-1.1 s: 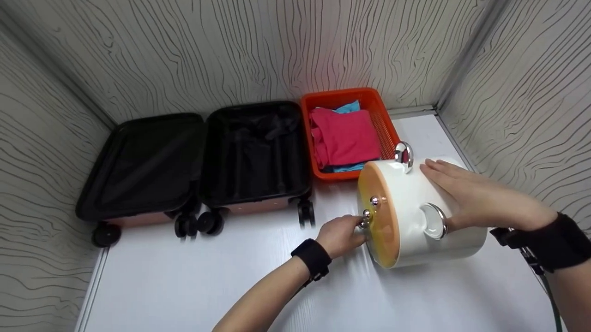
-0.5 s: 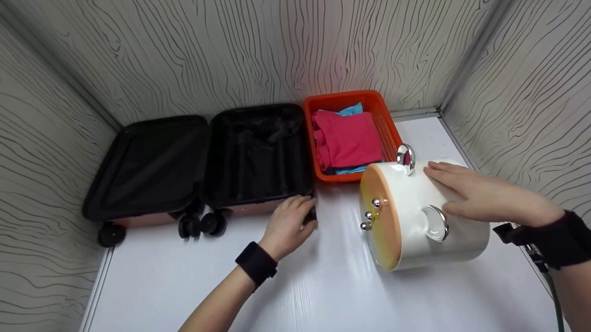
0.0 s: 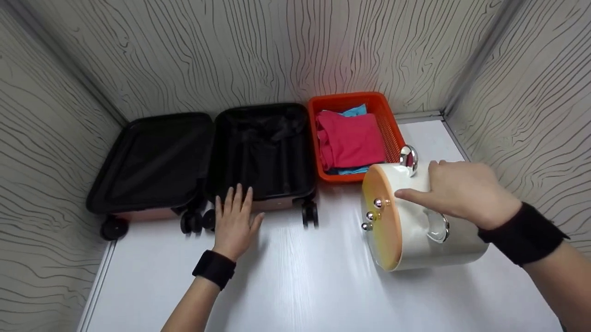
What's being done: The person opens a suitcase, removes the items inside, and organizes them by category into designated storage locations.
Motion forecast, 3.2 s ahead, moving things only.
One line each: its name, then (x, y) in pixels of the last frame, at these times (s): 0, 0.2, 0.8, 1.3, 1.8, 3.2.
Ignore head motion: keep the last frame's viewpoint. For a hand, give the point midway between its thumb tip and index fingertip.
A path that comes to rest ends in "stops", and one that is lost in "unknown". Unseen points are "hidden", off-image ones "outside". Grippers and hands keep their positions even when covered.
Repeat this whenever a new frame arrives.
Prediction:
white cosmetic organizer box with iridescent front: (423, 217) (422, 217) (428, 220) (433, 221) (447, 221) (459, 137)
right hand: (422, 199) (410, 211) (427, 218) (424, 175) (446, 172) (454, 121)

